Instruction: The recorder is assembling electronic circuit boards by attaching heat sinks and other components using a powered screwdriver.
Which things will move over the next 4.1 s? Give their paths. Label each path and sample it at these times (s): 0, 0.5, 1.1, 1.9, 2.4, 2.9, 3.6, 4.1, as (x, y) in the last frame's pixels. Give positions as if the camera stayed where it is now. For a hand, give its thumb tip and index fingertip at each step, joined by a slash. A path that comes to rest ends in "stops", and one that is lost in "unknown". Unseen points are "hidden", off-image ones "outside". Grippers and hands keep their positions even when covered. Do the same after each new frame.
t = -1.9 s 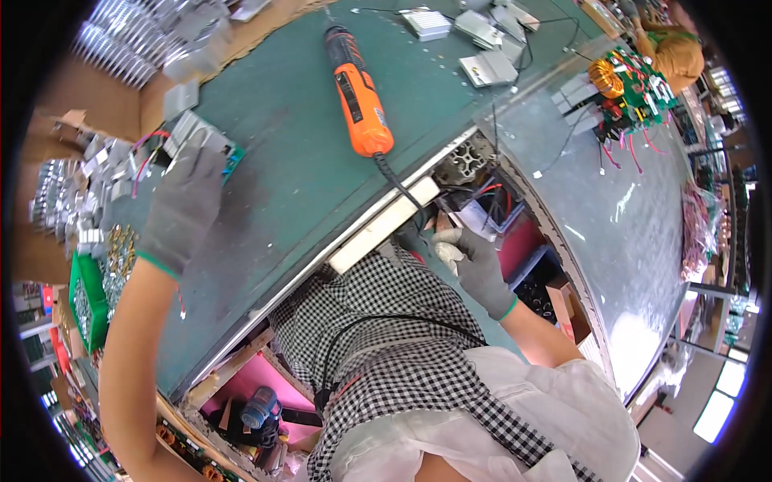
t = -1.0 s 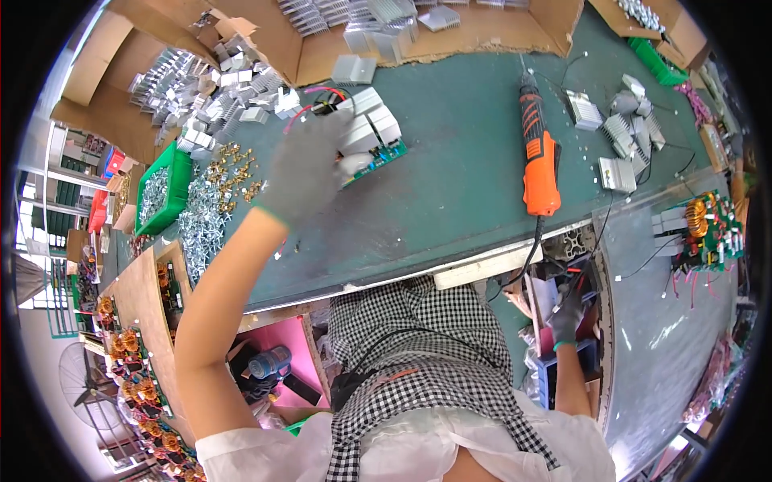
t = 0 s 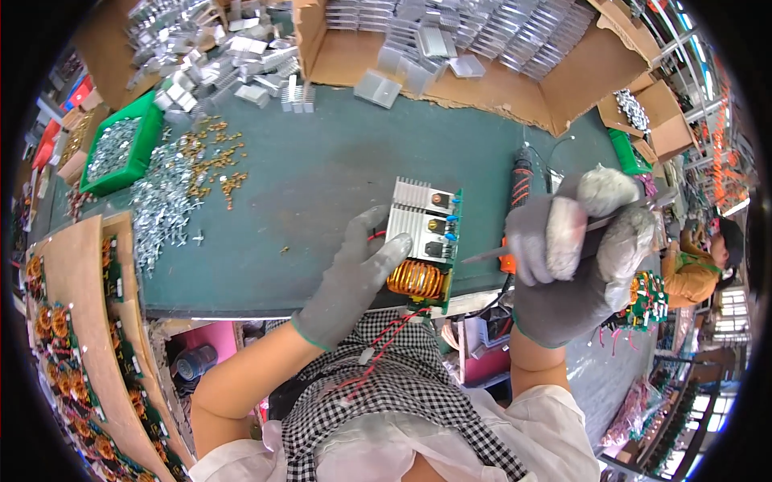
green circuit board with heat sinks and copper coil: (423, 243) (425, 245) (441, 250) (429, 245) (424, 244) (428, 238) stops
orange and black electric screwdriver: (517, 199) (517, 199) (517, 199) (517, 199) (517, 199) (518, 215) (506, 191) (636, 161)
long thin metal rod: (531, 245) (523, 229) (496, 245) (508, 227) (471, 138) (468, 151) stops
left hand: (401, 239)/(385, 211) (409, 251)/(386, 199) (414, 242)/(402, 205) (406, 239)/(392, 200) (383, 250)/(370, 210) (285, 261)/(276, 236) (236, 352)/(227, 345) (221, 400)/(224, 395)
right hand: (647, 234)/(578, 183) (633, 223)/(561, 235) (560, 315)/(531, 296) (516, 230)/(469, 225) (471, 158)/(457, 138) (539, 206)/(527, 164) (512, 177)/(500, 155) (608, 157)/(603, 140)

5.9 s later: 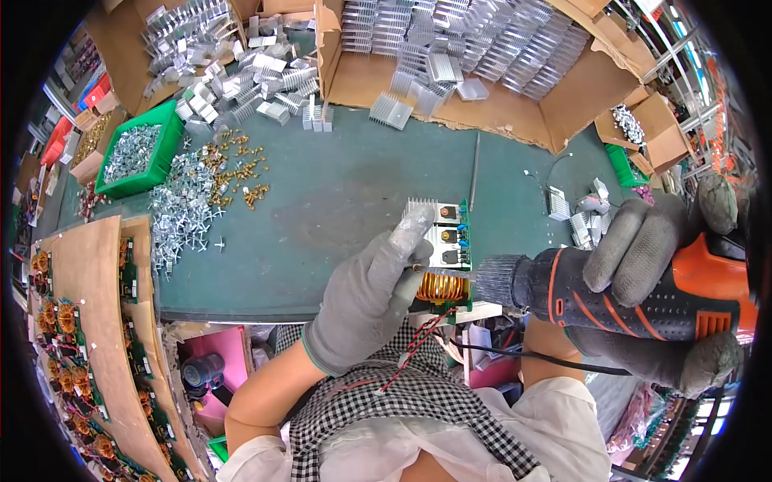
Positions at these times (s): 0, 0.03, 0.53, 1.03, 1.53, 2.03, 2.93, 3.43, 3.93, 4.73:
orange and black electric screwdriver: (627, 289) (626, 287) (629, 271) (625, 251) (612, 229) (604, 213) (580, 163) (619, 200) (624, 194) (613, 199)
left hand: (414, 277)/(424, 202) (413, 276)/(423, 201) (422, 270)/(429, 195) (407, 247)/(399, 293) (424, 252)/(419, 291) (427, 257)/(434, 282) (432, 247)/(431, 288) (440, 249)/(439, 275) (425, 236)/(440, 258) (439, 246)/(453, 259)
right hand: (685, 367)/(731, 218) (683, 370)/(729, 215) (688, 361)/(724, 193) (675, 289)/(677, 141) (657, 260)/(644, 116) (618, 283)/(585, 47) (609, 217)/(531, 31) (743, 240)/(609, 35) (743, 217)/(635, 42) unknown

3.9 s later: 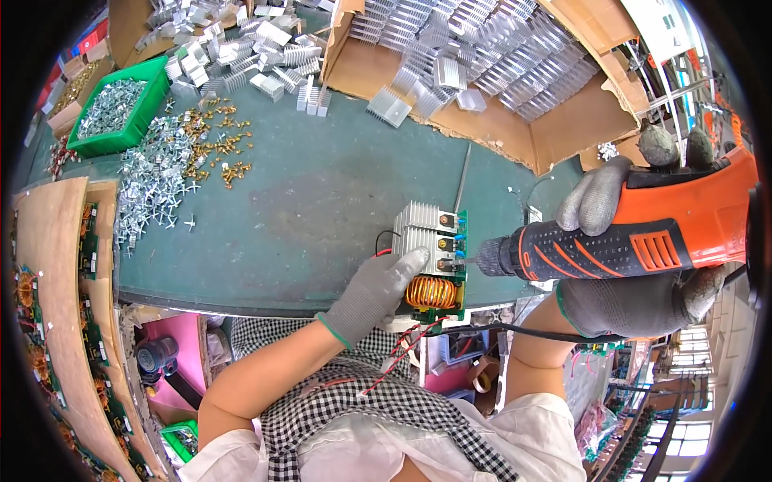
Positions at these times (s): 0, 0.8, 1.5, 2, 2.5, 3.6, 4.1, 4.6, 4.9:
orange and black electric screwdriver: (627, 234) (623, 241) (625, 241) (608, 254) (604, 257) (617, 267) (623, 275) (625, 261) (625, 259)
left hand: (411, 240)/(420, 264) (427, 253)/(435, 267) (425, 253)/(418, 283) (422, 243)/(437, 262) (422, 260)/(428, 276) (424, 249)/(425, 270) (422, 246)/(427, 266) (424, 251)/(427, 274) (428, 251)/(431, 271)
right hand: (727, 272)/(675, 114) (739, 331)/(684, 108) (737, 304)/(669, 118) (699, 269)/(628, 92) (672, 302)/(646, 128) (654, 304)/(648, 96) (658, 312)/(651, 95) (668, 281)/(657, 104) (691, 302)/(652, 96)

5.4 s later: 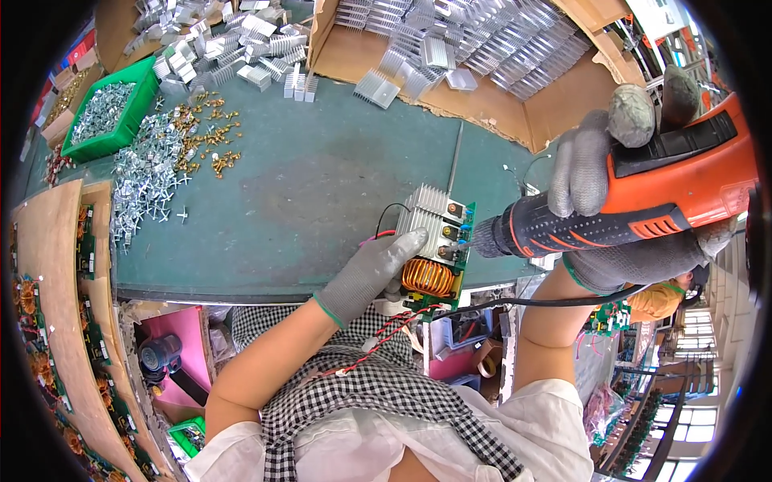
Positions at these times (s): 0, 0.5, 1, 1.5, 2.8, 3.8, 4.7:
orange and black electric screwdriver: (625, 200) (618, 208) (619, 209) (627, 219) (602, 202) (619, 213) (621, 189)
left hand: (420, 226)/(431, 250) (418, 228)/(431, 254) (419, 239)/(425, 265) (420, 238)/(423, 268) (423, 235)/(428, 267) (423, 234)/(429, 260) (428, 231)/(425, 265)
right hand: (735, 224)/(648, 36) (727, 255)/(621, 74) (726, 242)/(635, 71) (739, 284)/(660, 69) (683, 211)/(622, 26) (681, 234)/(649, 62) (677, 176)/(629, 71)

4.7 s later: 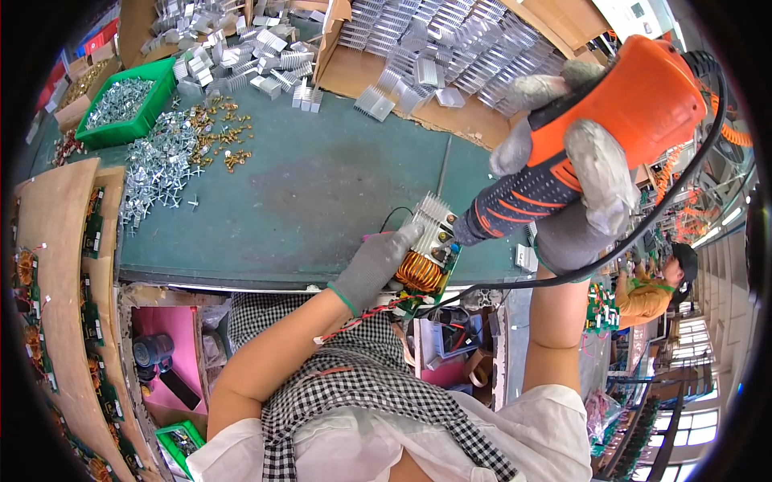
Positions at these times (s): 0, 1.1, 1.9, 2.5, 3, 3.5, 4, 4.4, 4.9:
green circuit board with heat sinks and copper coil: (428, 251) (332, 161) (333, 156) (344, 160) (347, 158) (349, 160) stops
orange and black electric screwdriver: (573, 154) (442, 309) (423, 320) (381, 325) (371, 301) (376, 299) (366, 302) (364, 302) (359, 306)
left hand: (418, 224)/(416, 259) (334, 168)/(323, 140) (306, 185)/(317, 134) (331, 155)/(338, 123) (338, 162)/(340, 137) (340, 165)/(339, 139) (340, 166)/(343, 141) (342, 163)/(342, 140) (347, 166)/(353, 142)
right hand: (615, 131)/(573, 65) (430, 346)/(452, 303) (429, 363)/(407, 360) (402, 354)/(371, 352) (392, 329)/(360, 332) (410, 319)/(361, 334) (400, 324)/(348, 339) (396, 328)/(348, 336) (388, 367)/(368, 360)

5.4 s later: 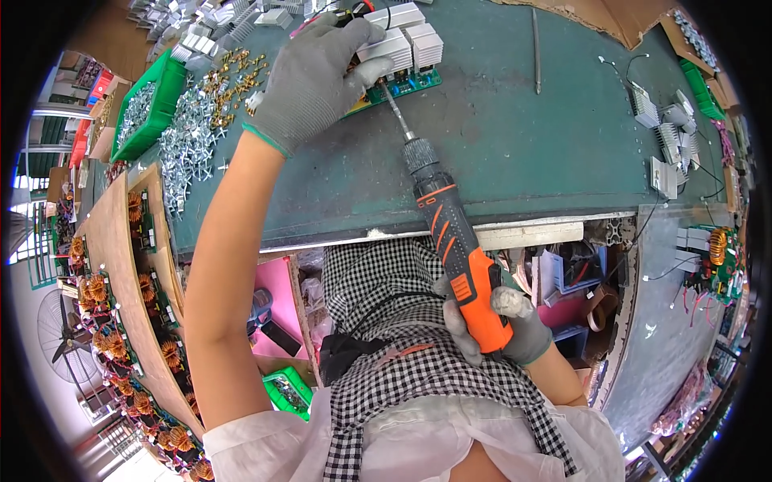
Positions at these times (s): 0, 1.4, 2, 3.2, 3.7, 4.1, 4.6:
green circuit board with heat sinks and copper coil: (394, 53) (386, 59) (391, 53) (389, 52) (388, 53) (390, 65) (427, 209)
orange and black electric screwdriver: (457, 246) (479, 263) (477, 234) (468, 234) (498, 242) (602, 137) (593, 88)
left hand: (384, 66)/(376, 37) (365, 89)/(353, 39) (381, 72)/(375, 29) (389, 70)/(381, 34) (387, 89)/(370, 24) (376, 112)/(349, 55) (321, 269)/(388, 131)
right hand: (501, 302)/(445, 299) (500, 308)/(468, 294) (493, 292)/(463, 266) (481, 296)/(452, 267) (521, 306)/(481, 271) (613, 158)/(610, 144) (507, 295)/(517, 136)

